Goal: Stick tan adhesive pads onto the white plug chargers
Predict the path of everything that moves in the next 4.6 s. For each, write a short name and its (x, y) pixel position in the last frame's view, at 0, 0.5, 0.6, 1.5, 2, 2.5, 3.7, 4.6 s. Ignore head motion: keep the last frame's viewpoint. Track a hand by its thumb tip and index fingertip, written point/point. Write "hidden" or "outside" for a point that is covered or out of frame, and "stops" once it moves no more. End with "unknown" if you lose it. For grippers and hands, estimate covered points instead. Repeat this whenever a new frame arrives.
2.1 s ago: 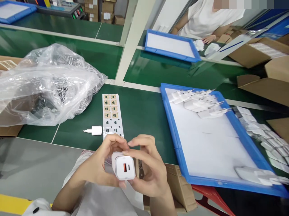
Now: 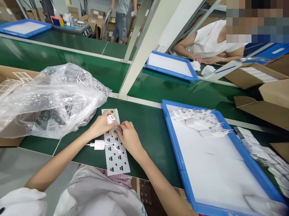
white plug charger: (111, 119) (112, 120) (112, 120) (110, 157) (113, 163) (113, 167) (129, 180) (131, 179)
tan adhesive pad: (117, 128) (116, 129) (116, 129) (147, 153) (143, 164) (143, 167) (137, 192) (139, 192)
left hand: (115, 123)/(112, 117) (115, 124)/(112, 117) (115, 123)/(112, 117) (130, 156)/(121, 152) (130, 161)/(124, 160) (131, 164)/(125, 165) (127, 188)/(138, 167) (127, 192)/(136, 167)
right hand: (118, 129)/(117, 129) (120, 128)/(117, 132) (120, 129)/(117, 133) (147, 153)/(144, 163) (142, 162)/(141, 169) (142, 160)/(141, 167) (142, 186)/(141, 199) (141, 183)/(142, 197)

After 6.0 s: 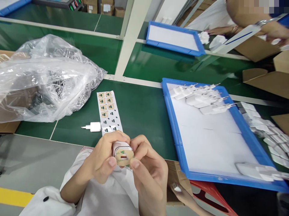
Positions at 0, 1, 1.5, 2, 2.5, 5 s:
white plug charger: (121, 151) (124, 150) (122, 147) (122, 148) (122, 143) (121, 170)
tan adhesive pad: (124, 157) (125, 154) (123, 149) (123, 151) (123, 146) hidden
left hand: (116, 165)/(127, 142) (126, 165)/(125, 146) (119, 156)/(118, 142) (111, 151)/(119, 139) (110, 143)/(117, 136) unknown
right hand: (132, 154)/(133, 169) (130, 150)/(134, 167) (127, 148)/(137, 143) (130, 147)/(122, 140) (120, 140)/(119, 139) (133, 191)/(125, 159)

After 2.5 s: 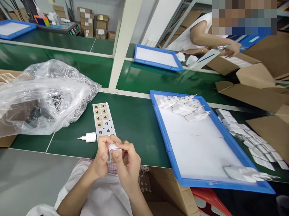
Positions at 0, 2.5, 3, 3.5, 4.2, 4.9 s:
white plug charger: (115, 152) (116, 180) (252, 177) (239, 170) hidden hidden
white plug charger: (90, 137) (90, 137) (90, 137) (91, 137) (70, 135) (84, 132)
white backing sheet of pads: (104, 124) (104, 124) (104, 124) (104, 124) (104, 124) (106, 148)
right hand: (114, 149)/(113, 148) (126, 199)/(120, 168) (236, 164)/(256, 166) (230, 165)/(248, 166) (100, 124)/(101, 118) (106, 135)/(102, 134)

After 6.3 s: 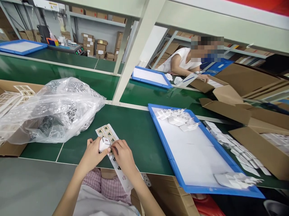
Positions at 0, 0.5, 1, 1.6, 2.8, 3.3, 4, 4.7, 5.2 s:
white plug charger: (104, 145) (106, 141) (108, 137) (120, 170) (122, 173) (127, 183) stops
white backing sheet of pads: (116, 157) (116, 158) (117, 151) (117, 147) stops
tan adhesive pad: hidden (113, 146) (127, 147) (132, 163) (145, 172) (130, 188) stops
left hand: (108, 147)/(105, 147) (109, 144)/(105, 143) (107, 141)/(104, 137) (122, 162)/(114, 160) (129, 178)/(120, 163) (129, 190)/(128, 177) (131, 190)/(130, 180) (132, 191)/(130, 181) (133, 200)/(129, 180)
right hand: (114, 146)/(111, 150) (115, 149)/(113, 154) (131, 148)/(128, 153) (138, 163)/(133, 169) (145, 169)/(149, 184) (134, 182)/(137, 198) (133, 184)/(137, 200) (133, 184)/(139, 202) (131, 183)/(138, 204)

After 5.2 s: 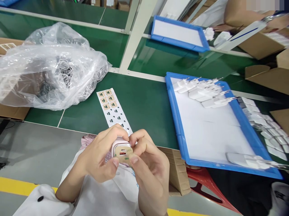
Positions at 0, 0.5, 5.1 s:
left hand: (127, 165)/(127, 146) (127, 159)/(127, 143) unknown
right hand: (129, 149)/(134, 168) (128, 147)/(131, 161) unknown

